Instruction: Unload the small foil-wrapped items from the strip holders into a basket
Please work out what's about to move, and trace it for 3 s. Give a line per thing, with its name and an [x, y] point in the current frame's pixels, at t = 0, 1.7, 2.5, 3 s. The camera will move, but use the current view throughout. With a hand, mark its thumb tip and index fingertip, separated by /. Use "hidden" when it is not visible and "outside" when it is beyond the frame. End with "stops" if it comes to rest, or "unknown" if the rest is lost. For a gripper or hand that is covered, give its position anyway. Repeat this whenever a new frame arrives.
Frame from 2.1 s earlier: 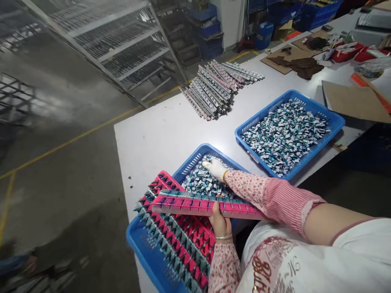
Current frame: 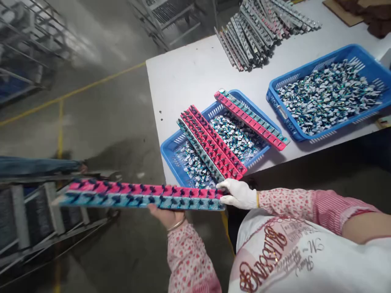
pink and teal strip holder pair: [142, 196] [126, 178] [135, 168] [142, 167]
left hand: [147, 202]/[163, 188] [126, 177]/[137, 169] [139, 170]/[152, 165] [150, 170]/[157, 165]

